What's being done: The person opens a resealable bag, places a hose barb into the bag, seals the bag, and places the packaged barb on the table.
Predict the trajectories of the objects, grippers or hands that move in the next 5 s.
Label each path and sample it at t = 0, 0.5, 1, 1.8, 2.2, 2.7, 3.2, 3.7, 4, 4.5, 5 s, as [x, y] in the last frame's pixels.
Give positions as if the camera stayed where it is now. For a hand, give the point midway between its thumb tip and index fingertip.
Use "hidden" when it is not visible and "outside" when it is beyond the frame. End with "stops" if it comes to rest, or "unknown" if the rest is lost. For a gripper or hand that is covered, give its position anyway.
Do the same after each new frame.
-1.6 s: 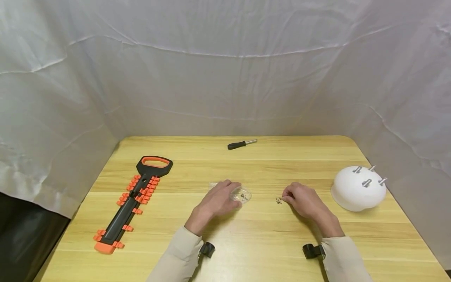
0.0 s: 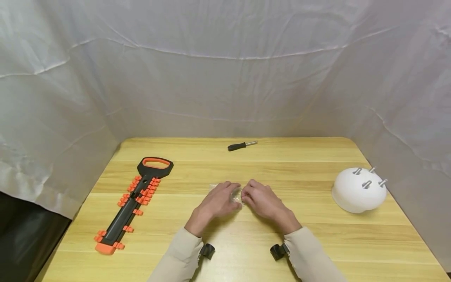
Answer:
small metal hose barb: hidden hidden hidden [278, 202] [277, 201] [277, 201] [262, 194] [247, 196] [243, 198] hidden hidden
right hand: [244, 199] [255, 196] [267, 196] [279, 202] [278, 202] [278, 201] [263, 193] [249, 196] [244, 198] [247, 195] [263, 191]

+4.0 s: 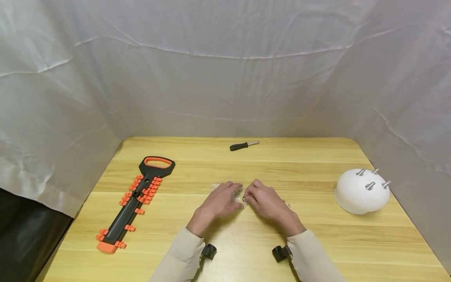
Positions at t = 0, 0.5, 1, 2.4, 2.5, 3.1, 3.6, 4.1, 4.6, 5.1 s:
small metal hose barb: hidden hidden hidden [274, 202] [274, 202] [266, 199] [254, 198] [245, 198] hidden hidden
right hand: [246, 198] [249, 195] [265, 192] [276, 202] [276, 202] [267, 199] [255, 198] [248, 199] [247, 199] [261, 199]

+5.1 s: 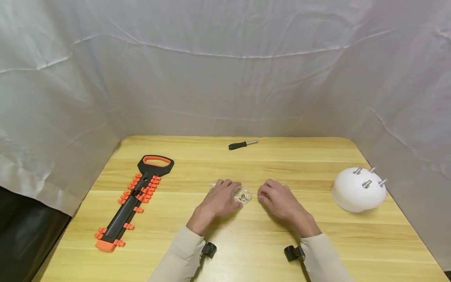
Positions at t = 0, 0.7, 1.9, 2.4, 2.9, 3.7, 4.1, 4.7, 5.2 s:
small metal hose barb: hidden hidden [280, 199] [270, 196] [255, 196] [242, 197] hidden hidden hidden
right hand: [259, 198] [276, 200] [283, 201] [271, 196] [255, 197] [244, 199] [253, 197] [268, 197] [278, 198]

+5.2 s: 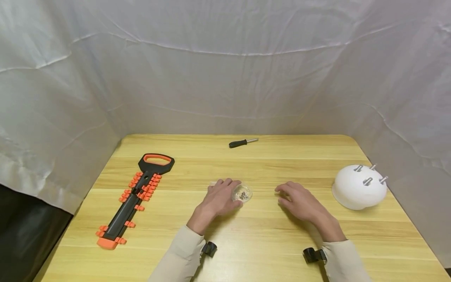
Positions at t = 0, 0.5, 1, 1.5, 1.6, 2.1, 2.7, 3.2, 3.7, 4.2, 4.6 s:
small metal hose barb: [289, 200] [289, 200] [289, 200] [288, 201] [286, 200] [286, 199] [280, 185] [258, 186] [244, 195] hidden hidden
right hand: [278, 196] [288, 198] [290, 201] [289, 202] [289, 202] [289, 199] [281, 185] [260, 187] [247, 194] [246, 197] [245, 204]

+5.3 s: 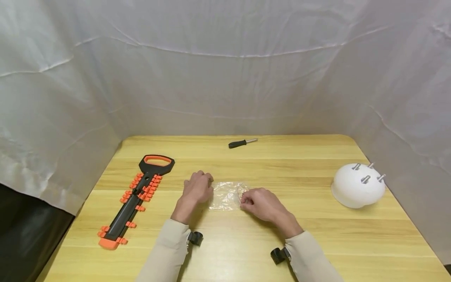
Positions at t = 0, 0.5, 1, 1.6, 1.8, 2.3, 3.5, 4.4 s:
clear resealable plastic bag: [228, 196] [229, 196] [235, 194] [241, 196] [243, 197] [247, 201] [252, 185] [251, 184]
left hand: [214, 183] [213, 187] [217, 186] [219, 199] [218, 204] [228, 217] [238, 204] [239, 176]
right hand: [242, 206] [242, 207] [253, 200] [265, 190] [265, 189] [261, 186] [267, 169] [267, 170]

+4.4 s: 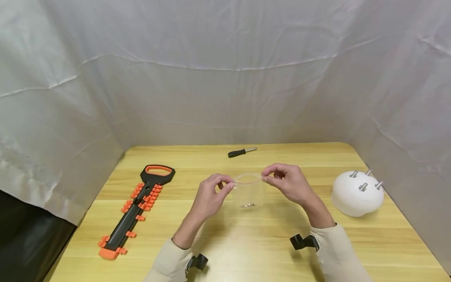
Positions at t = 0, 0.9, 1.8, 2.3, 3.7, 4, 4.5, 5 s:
left hand: [235, 183] [231, 176] [230, 175] [233, 176] [238, 180] [241, 179] [242, 179] [236, 178]
right hand: [264, 177] [257, 198] [262, 176] [261, 177] [252, 179] [248, 179] [245, 180] [253, 180]

